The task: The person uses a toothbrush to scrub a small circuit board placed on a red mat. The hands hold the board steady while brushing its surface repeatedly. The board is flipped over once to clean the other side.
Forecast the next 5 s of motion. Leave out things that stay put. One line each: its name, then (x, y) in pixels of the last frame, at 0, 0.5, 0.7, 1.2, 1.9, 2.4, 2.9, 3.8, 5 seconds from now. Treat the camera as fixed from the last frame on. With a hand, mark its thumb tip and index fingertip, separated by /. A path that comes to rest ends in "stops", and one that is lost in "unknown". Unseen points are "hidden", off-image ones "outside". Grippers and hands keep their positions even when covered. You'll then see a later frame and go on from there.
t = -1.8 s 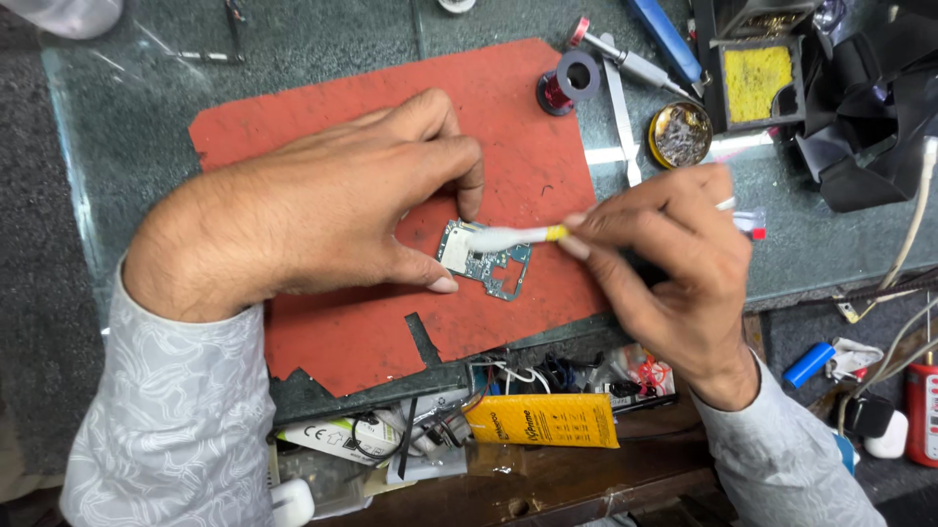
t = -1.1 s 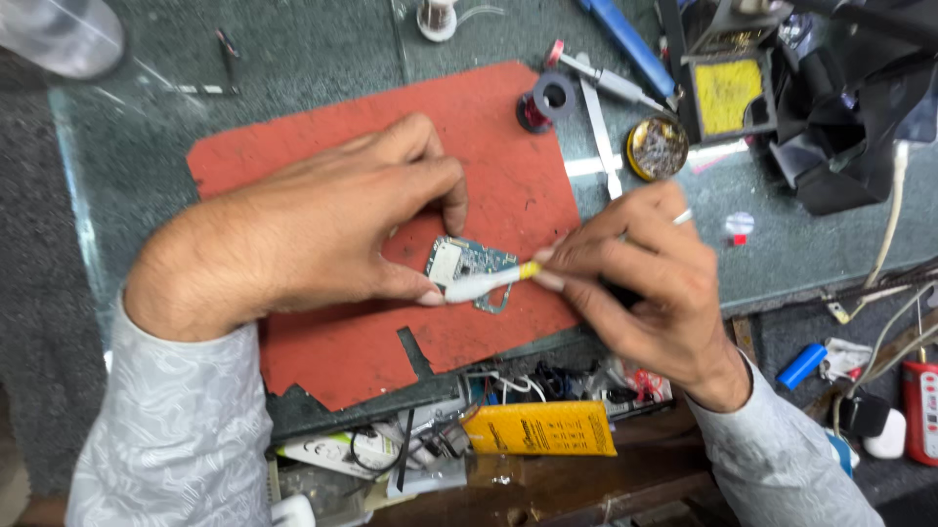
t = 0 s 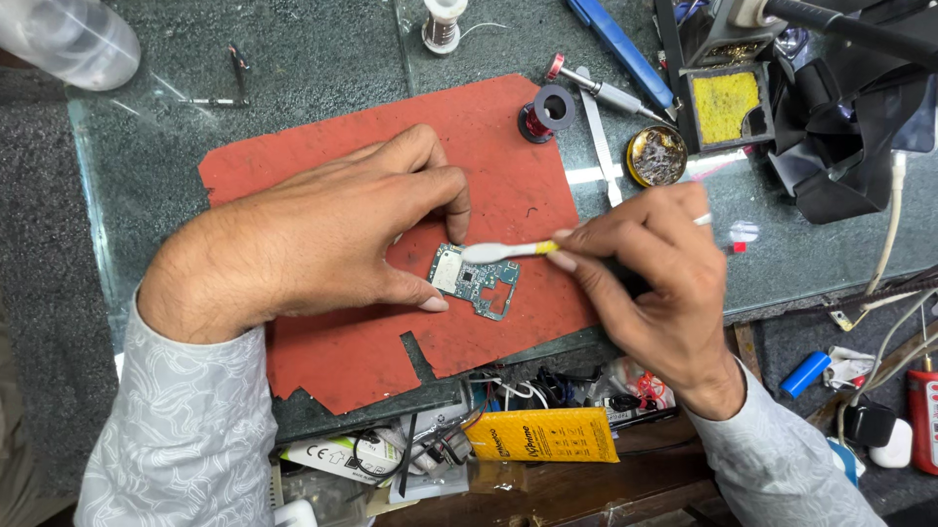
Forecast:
white and yellow toothbrush: (547, 247) (548, 252) (536, 263) (521, 264) (497, 274) (521, 266) (537, 263) (545, 261) (557, 223)
small blue-green circuit board: (473, 280) (471, 285) (467, 293) (459, 298) (461, 296) (463, 296) (463, 296) (466, 296) (466, 251)
left hand: (432, 310)/(443, 240) (429, 309)/(452, 237) (424, 304)/(465, 239) (422, 298)/(476, 242) (429, 289)/(481, 241) (425, 287)/(470, 240) (434, 292)/(482, 243) (423, 296)/(473, 248) (445, 300)/(432, 213)
right hand: (566, 246)/(573, 241) (566, 254)/(568, 247) (563, 264)/(555, 255) (561, 256)/(532, 256) (544, 267)/(522, 267) (555, 259)/(545, 263) (573, 255)/(548, 251) (574, 250)/(551, 249) (577, 226)/(575, 215)

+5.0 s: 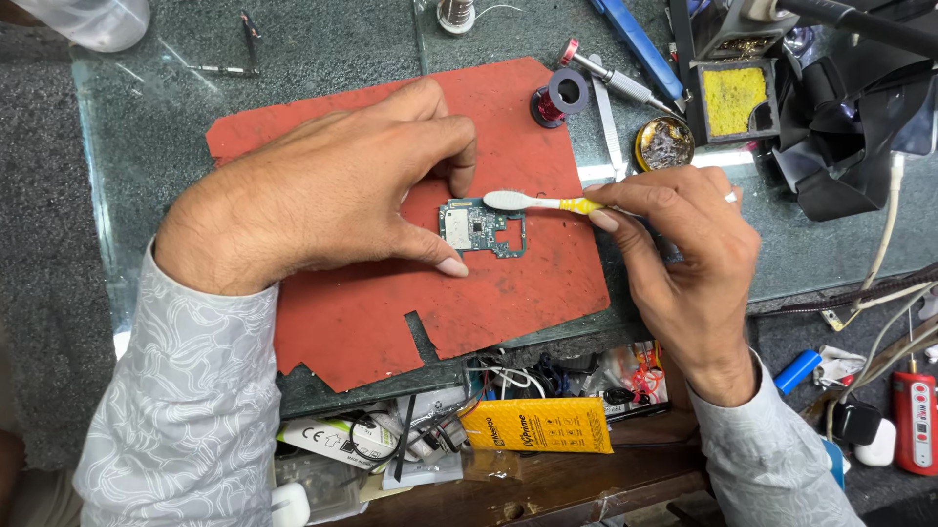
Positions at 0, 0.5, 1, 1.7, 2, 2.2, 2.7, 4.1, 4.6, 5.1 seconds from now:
white and yellow toothbrush: (577, 205) (558, 212) (549, 241) (549, 245) (551, 240) (552, 232) (569, 209) (547, 247) (554, 234) (562, 216)
right hand: (598, 210)/(598, 197) (587, 224)/(580, 198) (570, 250)/(560, 233) (566, 250)/(564, 237) (575, 247)/(566, 235) (576, 238)/(572, 227) (586, 229)/(582, 208) (573, 247)/(559, 238) (590, 242)/(581, 239) (591, 217)/(582, 206)

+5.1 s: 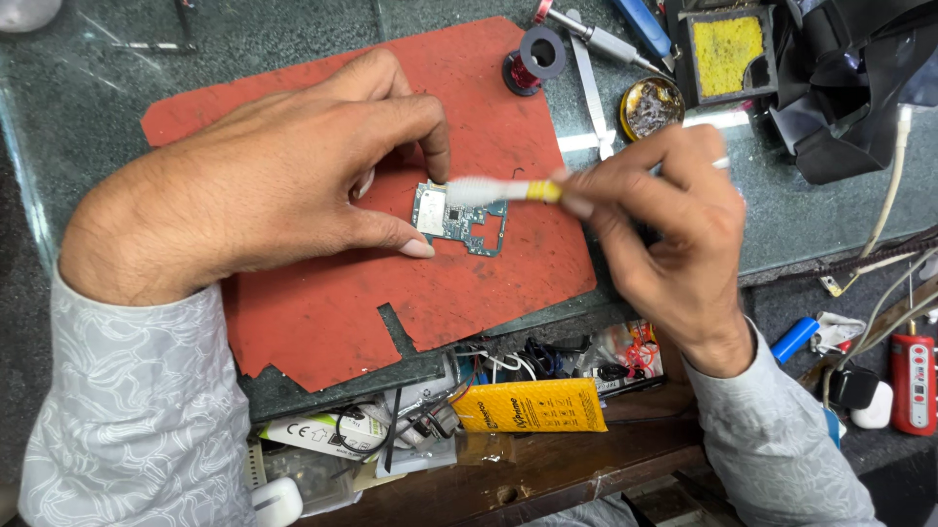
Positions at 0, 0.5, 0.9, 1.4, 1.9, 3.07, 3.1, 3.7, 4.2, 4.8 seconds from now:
white and yellow toothbrush: (544, 190) (544, 190) (547, 191) (543, 204) (541, 220) (543, 207) (533, 227) (551, 189) (546, 194) (531, 228)
right hand: (575, 190)/(565, 179) (571, 187)/(563, 174) (575, 190)/(567, 174) (570, 208)/(566, 201) (568, 220)/(561, 217) (562, 217)/(555, 207) (552, 228)/(545, 221) (582, 192)/(580, 176) (582, 202)/(577, 184) (559, 229)/(551, 216)

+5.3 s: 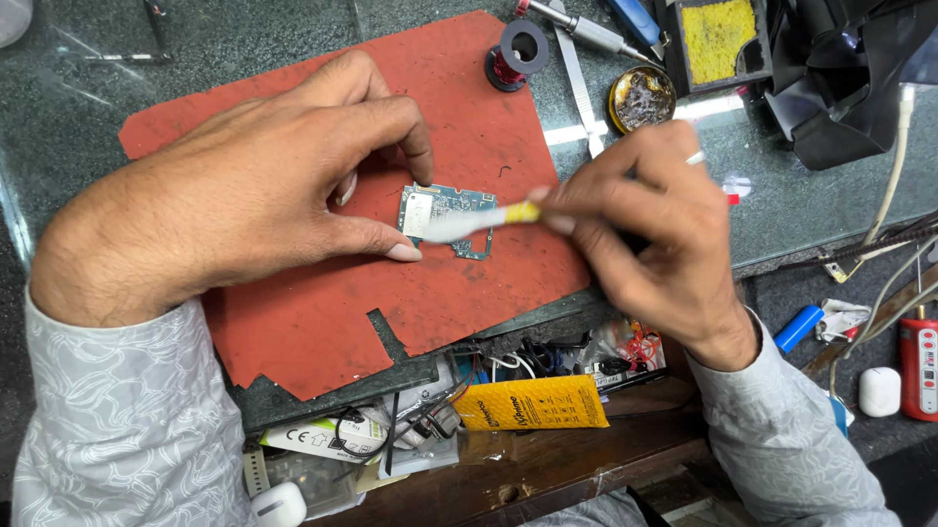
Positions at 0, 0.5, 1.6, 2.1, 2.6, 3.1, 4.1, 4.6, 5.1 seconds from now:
white and yellow toothbrush: (522, 212) (530, 207) (535, 196) (542, 185) (544, 184) (543, 186) (539, 195) (529, 219) (532, 217)
right hand: (555, 214)/(543, 201) (568, 207)/(553, 201) (558, 194)/(559, 186) (574, 198)/(577, 182) (572, 195)/(572, 177) (573, 198)/(570, 180) (562, 194)/(561, 178) (553, 230)/(549, 212) (551, 227)/(548, 211)

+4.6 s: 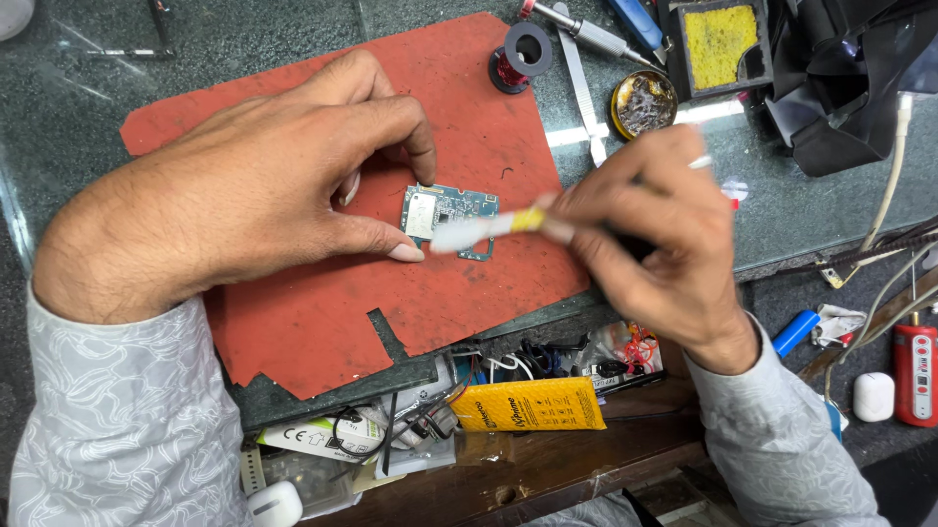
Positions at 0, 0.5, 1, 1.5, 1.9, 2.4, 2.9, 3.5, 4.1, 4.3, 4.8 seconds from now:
white and yellow toothbrush: (528, 220) (531, 217) (521, 229) (525, 214) (519, 234) (531, 199) (537, 191) (534, 199) (528, 210) (523, 216) (532, 198)
right hand: (552, 230)/(548, 213) (550, 227)/(547, 211) (546, 231)/(540, 221) (563, 218)/(553, 209) (541, 236)/(535, 220) (570, 209)/(566, 195) (565, 193)/(567, 178) (547, 210)/(545, 192) (564, 211)/(558, 202) (550, 211)/(547, 201) (557, 198)/(556, 179)

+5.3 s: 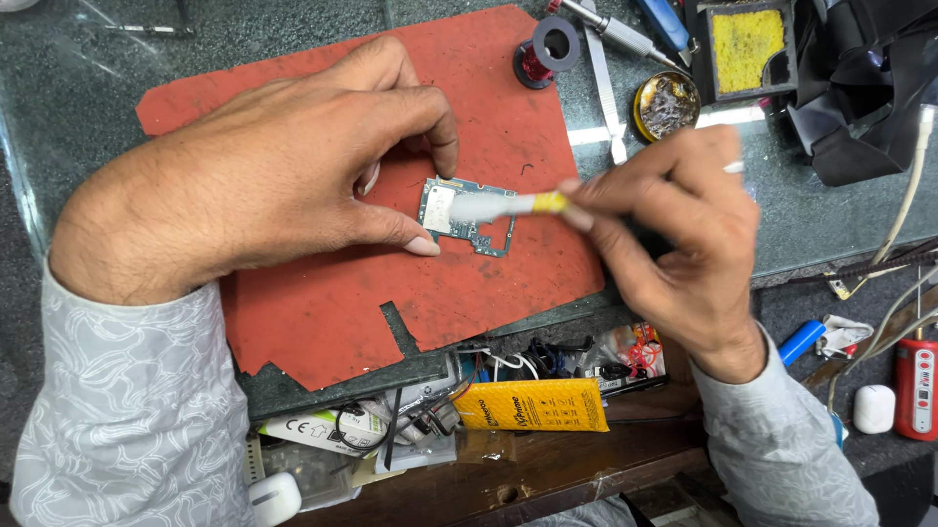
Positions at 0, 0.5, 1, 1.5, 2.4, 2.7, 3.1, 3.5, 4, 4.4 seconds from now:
white and yellow toothbrush: (550, 202) (562, 187) (554, 218) (538, 231) (535, 232) (583, 219) (580, 221) (568, 225) stops
right hand: (576, 206)/(582, 198) (587, 189)/(590, 172) (558, 233)/(570, 204) (549, 238)/(559, 224) (561, 229)/(568, 228) (605, 210)/(604, 210) (601, 212)/(594, 209) (593, 219)/(580, 214) (584, 218)/(582, 208) (584, 217)/(581, 206)

